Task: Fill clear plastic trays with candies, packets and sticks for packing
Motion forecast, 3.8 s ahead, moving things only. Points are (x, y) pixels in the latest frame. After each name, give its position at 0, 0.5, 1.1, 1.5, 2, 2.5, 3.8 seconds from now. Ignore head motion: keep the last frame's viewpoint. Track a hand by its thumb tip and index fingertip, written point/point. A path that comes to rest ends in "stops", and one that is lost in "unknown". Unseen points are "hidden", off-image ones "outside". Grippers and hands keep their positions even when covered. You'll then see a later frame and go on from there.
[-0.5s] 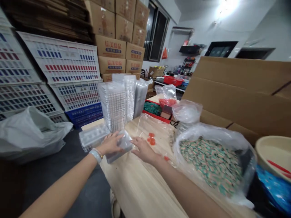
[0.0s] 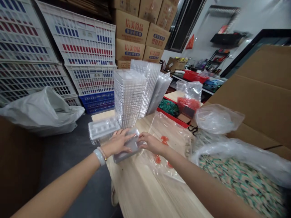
clear plastic tray: (127, 144) (126, 137) (175, 211) (164, 212) (164, 212) outside outside
clear plastic tray: hidden hidden (129, 143) (129, 143) (127, 142) (131, 197) (159, 215)
left hand: (132, 153)/(136, 135) (131, 149)/(134, 145) (130, 160)/(131, 145) (130, 154)/(132, 146) (128, 152)/(132, 148) outside (126, 152)/(128, 153)
right hand: (140, 148)/(136, 144) (140, 147)/(140, 147) outside (137, 150)/(137, 148) (137, 149)/(137, 150) outside (147, 214)/(146, 195)

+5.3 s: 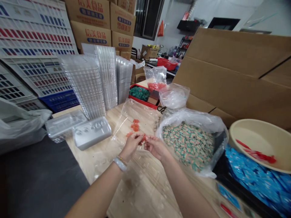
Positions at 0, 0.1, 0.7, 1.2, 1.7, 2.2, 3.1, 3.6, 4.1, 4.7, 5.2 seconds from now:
orange candy: (144, 138) (145, 135) (147, 156) (150, 164) (143, 165) stops
orange candy: hidden hidden hidden hidden hidden (148, 148) (142, 188) (141, 173) stops
left hand: (145, 136)/(144, 138) (147, 133)/(146, 135) (150, 153)/(148, 157) (144, 151)/(143, 155) (146, 131)/(148, 130) (149, 144)/(151, 145) (143, 184)/(141, 186) (135, 193)/(142, 188) (134, 192)/(140, 187) (131, 152)/(133, 152) (126, 133)/(128, 131)
right hand: (146, 137)/(146, 139) (146, 134)/(148, 136) (152, 160)/(149, 151) (151, 165)/(148, 165) (150, 165)/(149, 159) (151, 148)/(151, 150) (144, 194)/(142, 189) (144, 175)/(139, 170) (143, 175)/(139, 170) (143, 167)/(140, 160) (133, 135)/(130, 134)

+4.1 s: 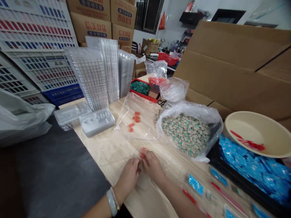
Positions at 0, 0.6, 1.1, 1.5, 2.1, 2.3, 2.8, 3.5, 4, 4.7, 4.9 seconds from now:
orange candy: hidden hidden (130, 120) (141, 141) (147, 171) (149, 176) (146, 178) (140, 162) (139, 161) (141, 159) (141, 159)
orange candy: hidden hidden hidden hidden hidden hidden hidden (133, 167) (133, 165) (143, 166) (144, 166)
left hand: (137, 171)/(142, 167) (133, 138)/(135, 138) (129, 122)/(131, 121) (142, 141)/(141, 146) (144, 169)/(146, 171) (147, 174)/(147, 177) (143, 175)/(145, 178) (135, 170)/(138, 166) (135, 164)/(136, 162) (145, 168)/(146, 162) (145, 168)/(145, 167)
right hand: (145, 158)/(140, 153) (145, 151)/(142, 145) (135, 125)/(132, 123) (140, 142)/(141, 143) (146, 174)/(143, 168) (149, 171)/(145, 172) (149, 175)/(150, 179) (142, 162)/(142, 164) (142, 167)/(138, 166) (145, 168)/(142, 169) (148, 167)/(144, 168)

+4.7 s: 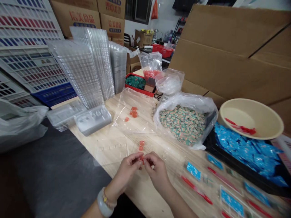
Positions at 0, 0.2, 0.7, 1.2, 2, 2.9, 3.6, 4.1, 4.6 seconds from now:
clear plastic tray: (144, 159) (144, 159) (144, 159) (144, 159) (144, 159) (144, 159) (144, 159) (144, 159) (148, 153)
orange candy: (142, 159) (144, 158) (142, 164) (140, 171) (139, 161) (140, 147) (141, 155) stops
orange candy: hidden (140, 169) (139, 173) (135, 180) hidden hidden (139, 161) stops
left hand: (144, 161)/(145, 155) (145, 160)/(145, 160) (142, 162)/(143, 165) (139, 171)/(141, 177) (136, 166)/(141, 163) (131, 135)/(132, 131) (133, 167)/(136, 162) (130, 168)/(135, 160) (129, 148)/(131, 137)
right hand: (145, 161)/(142, 162) (148, 159)/(144, 161) (148, 163)/(146, 166) (141, 176)/(138, 173) (143, 165)/(140, 163) (139, 149)/(136, 148) (139, 161)/(139, 161) (142, 164)/(140, 160) (142, 163)/(142, 161)

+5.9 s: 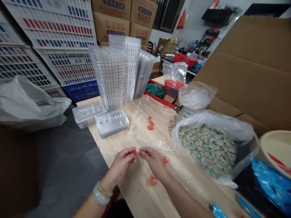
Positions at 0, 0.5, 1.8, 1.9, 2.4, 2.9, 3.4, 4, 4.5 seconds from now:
orange candy: hidden hidden hidden hidden hidden hidden (151, 126) (155, 131) (154, 137)
left hand: (135, 153)/(135, 149) (127, 156)/(132, 153) (131, 159)/(135, 156) (132, 159)/(135, 156) (130, 159)/(134, 157) (125, 160)/(129, 153) (147, 128)/(151, 127) (155, 133)/(154, 134) (151, 138)/(151, 139)
right hand: (142, 152)/(139, 149) (141, 155)/(136, 152) (138, 153)/(138, 155) (139, 154)/(138, 153) (135, 158)/(135, 157) (134, 159)/(131, 157) (156, 130)/(152, 125) (157, 130)/(155, 126) (155, 141)/(153, 136)

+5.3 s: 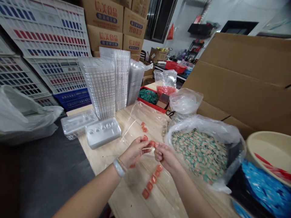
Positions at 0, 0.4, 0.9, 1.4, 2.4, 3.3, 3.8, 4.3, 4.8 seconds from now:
orange candy: (152, 144) (139, 151) (119, 167) hidden hidden hidden (124, 165) stops
orange candy: (145, 139) (132, 145) (102, 169) (109, 179) hidden hidden hidden (117, 165) (117, 165)
orange candy: hidden hidden hidden hidden (142, 125) hidden hidden (111, 165) (111, 165)
orange candy: hidden hidden hidden hidden hidden (139, 131) (146, 130) (170, 171) outside
orange candy: hidden hidden hidden hidden hidden (141, 133) (148, 130) (199, 181) outside
left hand: (152, 142)/(149, 142) (138, 149)/(135, 148) (103, 167)/(104, 169) (105, 177)/(109, 178) (116, 163)/(120, 154) (101, 180)/(103, 165) (146, 129)/(150, 128) (173, 174)/(176, 172) outside
right hand: (155, 144)/(157, 147) (142, 152)/(140, 152) (120, 167)/(121, 168) (110, 181)/(107, 177) (142, 121)/(142, 121) (107, 173)/(104, 170) (148, 131)/(146, 129) (192, 183)/(189, 175) outside

